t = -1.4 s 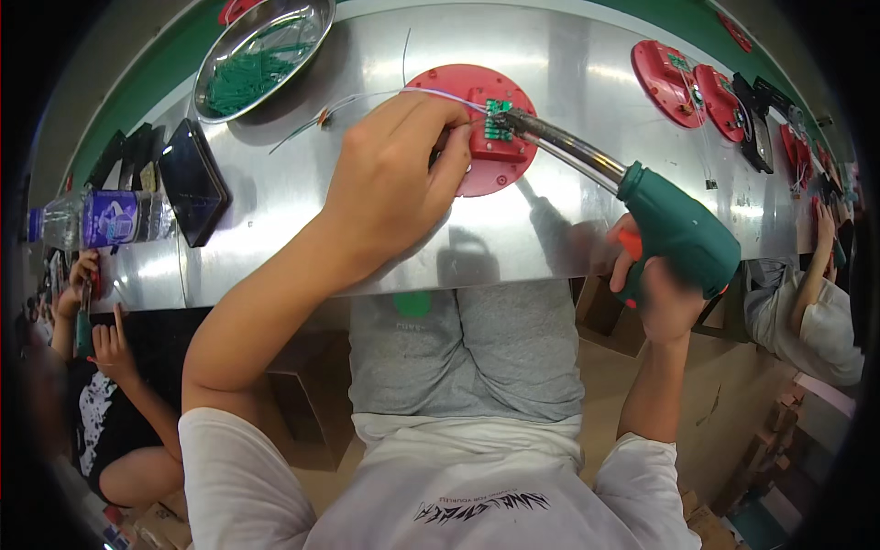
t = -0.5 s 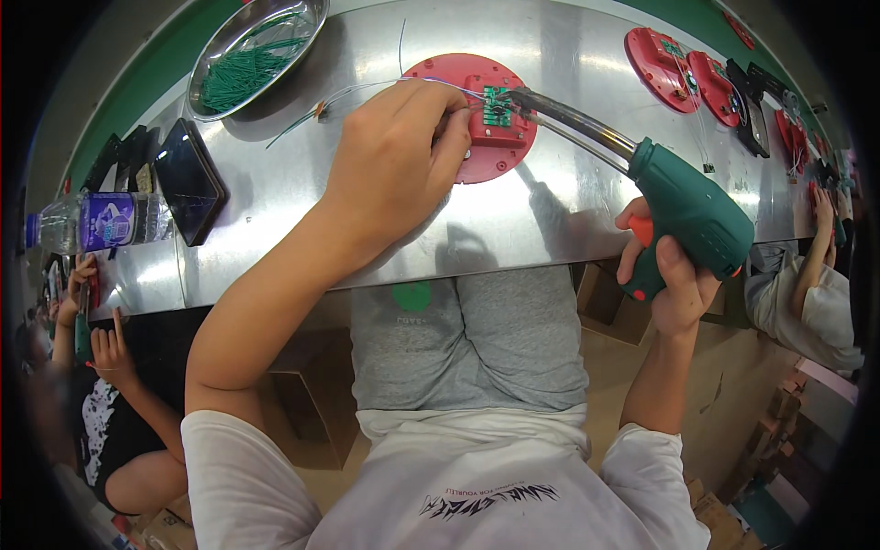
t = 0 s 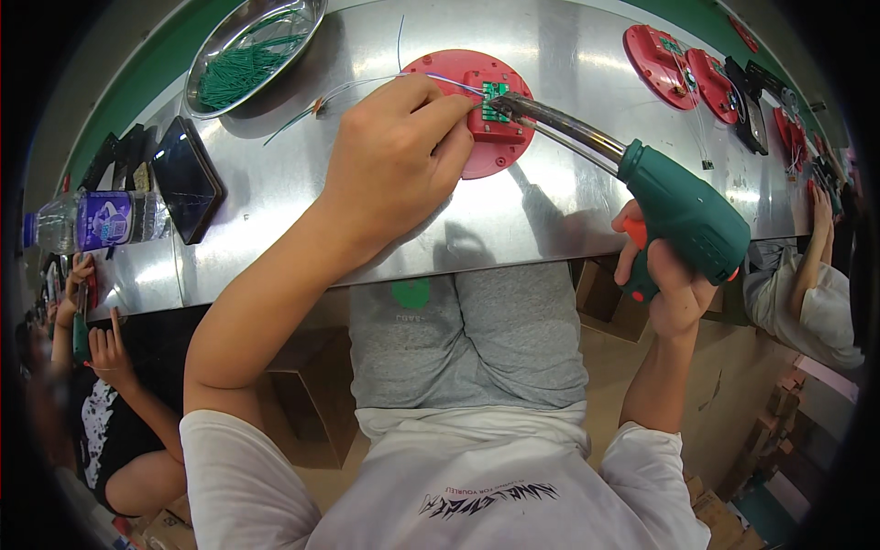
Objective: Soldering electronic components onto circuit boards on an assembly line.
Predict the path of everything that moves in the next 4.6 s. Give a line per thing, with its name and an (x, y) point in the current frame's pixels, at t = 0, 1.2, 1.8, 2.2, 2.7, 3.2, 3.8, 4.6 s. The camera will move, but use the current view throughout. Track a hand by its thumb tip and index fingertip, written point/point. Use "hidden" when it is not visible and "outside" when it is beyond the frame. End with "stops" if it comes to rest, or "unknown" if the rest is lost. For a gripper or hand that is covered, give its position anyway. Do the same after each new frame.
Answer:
green soldering gun: (674, 202) (728, 164) (739, 179) (740, 186) (736, 173) (742, 168) stops
red disc with circuit board: (466, 113) (466, 113) (521, 84) outside stops
red disc with circuit board: outside outside outside outside outside (442, 79) stops
left hand: (460, 124)/(466, 108) (460, 123)/(469, 108) (480, 140)/(494, 71) outside outside (296, 45)/(287, 33) (272, 2)/(271, 1) (250, 16)/(263, 6)
right hand: (650, 246)/(646, 196) (726, 184)/(682, 162) (733, 189)/(703, 167) (731, 192)/(706, 174) (726, 177)/(698, 164) (737, 174)/(707, 163) (734, 166)/(704, 157) (736, 167)/(700, 159)

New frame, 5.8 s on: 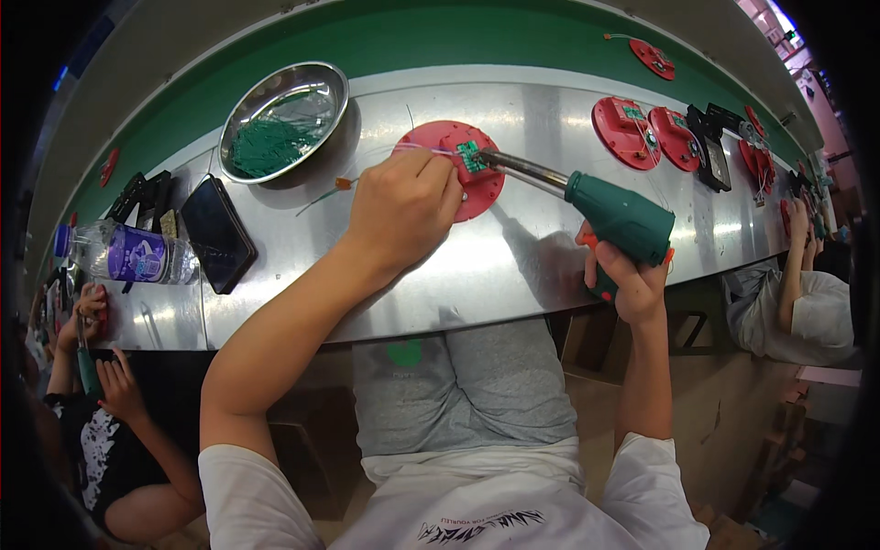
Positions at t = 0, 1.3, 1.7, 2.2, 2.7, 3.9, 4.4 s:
green soldering gun: (616, 217) (644, 200) (636, 202) (652, 205) (613, 214) (637, 201) (672, 208)
left hand: (455, 173)/(442, 182) (447, 171)/(440, 171) (371, 131)/(383, 113) (408, 135)/(417, 116) (443, 166)/(440, 161) (441, 172)/(439, 165) (465, 201)/(460, 151)
right hand: (600, 244)/(591, 229) (639, 223)/(619, 185) (612, 226)/(596, 217) (628, 229)/(611, 218) (592, 242)/(583, 227) (621, 224)/(604, 198) (658, 221)/(636, 207)

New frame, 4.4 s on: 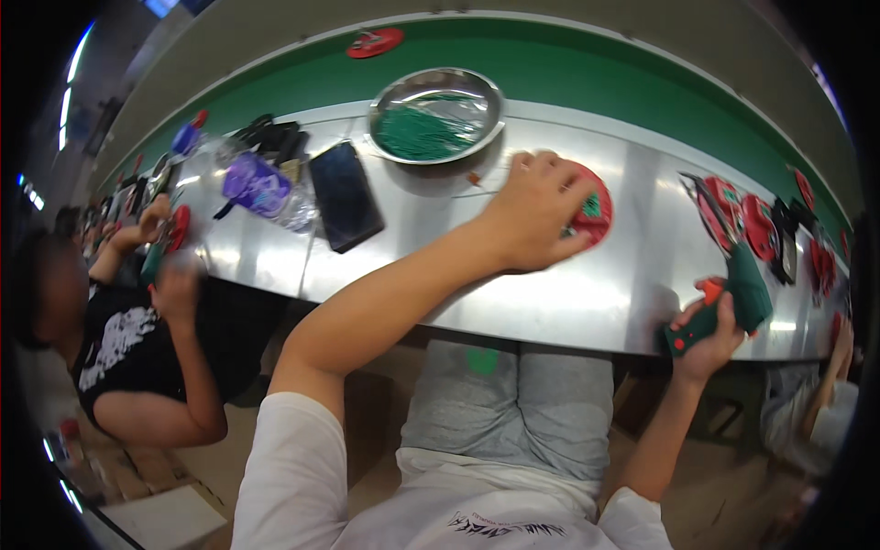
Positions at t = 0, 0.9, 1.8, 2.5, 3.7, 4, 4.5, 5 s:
green soldering gun: (744, 286) (756, 290) (751, 285) (730, 267) (714, 263) (763, 295) (753, 284) (750, 282)
red disc with circuit board: (567, 206) (605, 74) stops
left hand: (583, 237)/(589, 193) (544, 154)/(534, 144) (519, 315)/(508, 268) (486, 311)/(486, 296) (453, 242)/(450, 233) (487, 220)/(483, 205) (485, 238)/(473, 237) (454, 200)/(457, 192)
right hand: (730, 295)/(715, 279) (748, 288)/(729, 271) (740, 283)/(722, 272) (717, 262)/(698, 267) (702, 255)/(677, 262) (747, 289)/(726, 284) (742, 285)/(717, 273) (736, 278)/(715, 273)

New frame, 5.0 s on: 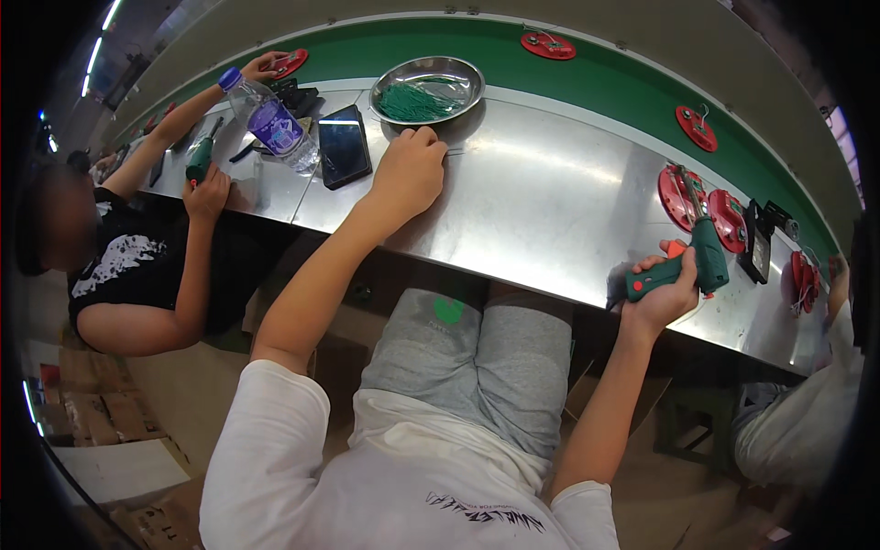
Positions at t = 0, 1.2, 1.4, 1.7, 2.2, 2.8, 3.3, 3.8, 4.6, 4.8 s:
green soldering gun: (707, 254) (705, 264) (711, 262) (707, 258) (708, 256) (711, 278) (709, 287) (705, 267) (707, 255) (711, 256)
red disc with circuit board: (549, 45) (549, 45) (549, 45) (549, 45) (549, 45) (549, 45) (655, 87) (594, 123) (524, 193) (524, 193)
left hand: (434, 158)/(438, 154) (422, 119)/(427, 111) (453, 166)/(463, 157) (467, 246)/(482, 231) (431, 271)/(443, 257) (527, 73)/(531, 42) (645, 94)/(643, 82) (604, 107)/(593, 105) (443, 96)/(447, 92) (449, 101)/(451, 98)
right hand: (691, 249)/(671, 245) (692, 264)/(673, 250) (696, 266)/(673, 250) (691, 258)/(669, 244) (690, 254)/(674, 247) (690, 273)/(681, 259) (687, 285)/(681, 270) (683, 264)/(678, 252) (689, 252)/(675, 244) (696, 258)/(682, 248)

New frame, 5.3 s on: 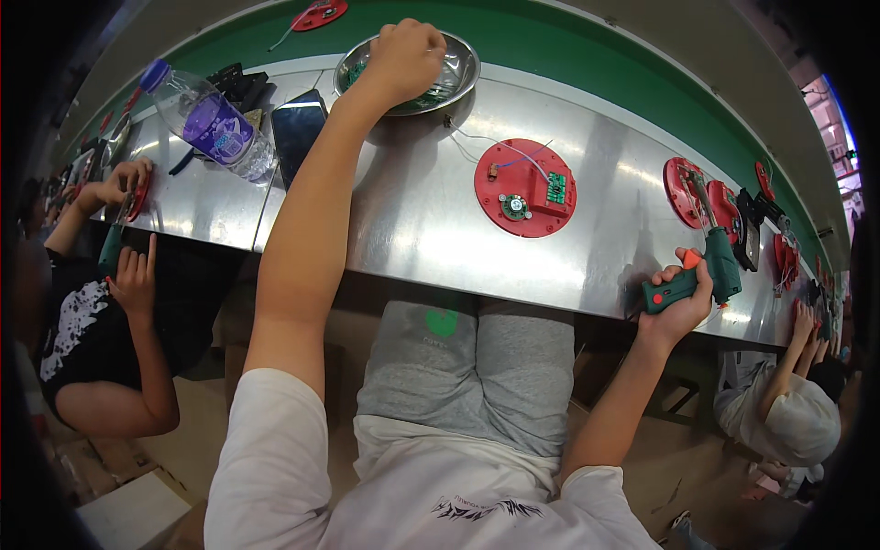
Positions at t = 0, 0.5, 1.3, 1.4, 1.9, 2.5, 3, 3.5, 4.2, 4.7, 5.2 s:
green soldering gun: (720, 263) (721, 264) (651, 293) (663, 287) (664, 290) (657, 291) (654, 289) (673, 288) (694, 285) (718, 270) (712, 247)
thin green wire: (447, 58) (418, 51) hidden hidden hidden hidden hidden hidden hidden hidden hidden
left hand: (433, 47)/(430, 44) (409, 7)/outside (536, 190)/(537, 183) (538, 191)/(540, 185) (538, 189)/(536, 184) (536, 190)/(533, 186) (536, 189)/(534, 184) (542, 190)/(535, 185) (538, 189)/(537, 181) (550, 193)/(535, 188) (546, 174)/(530, 169)
right hand: (705, 263)/(692, 249) (703, 265)/(691, 248) (627, 310)/(632, 280) (636, 307)/(640, 278) (638, 309)/(643, 281) (631, 307)/(630, 293) (628, 306)/(628, 285) (651, 307)/(655, 273) (676, 298)/(674, 264) (710, 279)/(685, 264) (712, 265)/(678, 254)

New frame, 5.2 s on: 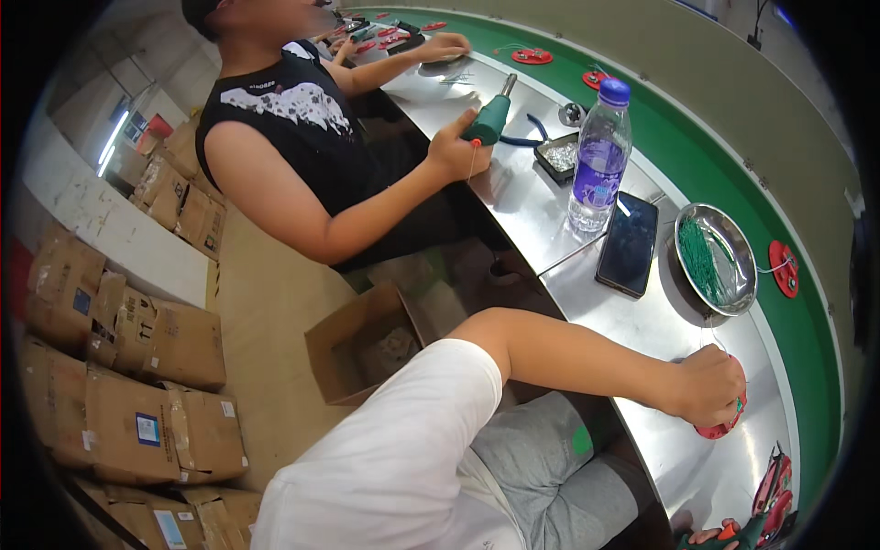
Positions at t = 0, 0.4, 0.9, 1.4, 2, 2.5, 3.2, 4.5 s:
green soldering gun: (749, 533) (735, 534) (723, 519) (721, 514) (729, 526) (746, 529) (743, 533) hidden
left hand: (723, 408)/(718, 395) (735, 362)/(746, 356) (729, 400)/(730, 395) (712, 399)/(714, 399) (712, 399)/(713, 398) (715, 403)/(707, 398) (715, 401)/(707, 397) (712, 416)/(736, 397)
right hand: (739, 545)/(729, 523) (724, 538)/(720, 517) (704, 517)/(721, 501) (701, 514)/(709, 505) (713, 529)/(732, 505) (737, 529)/(731, 513) (733, 532)/(730, 515) outside/(739, 549)

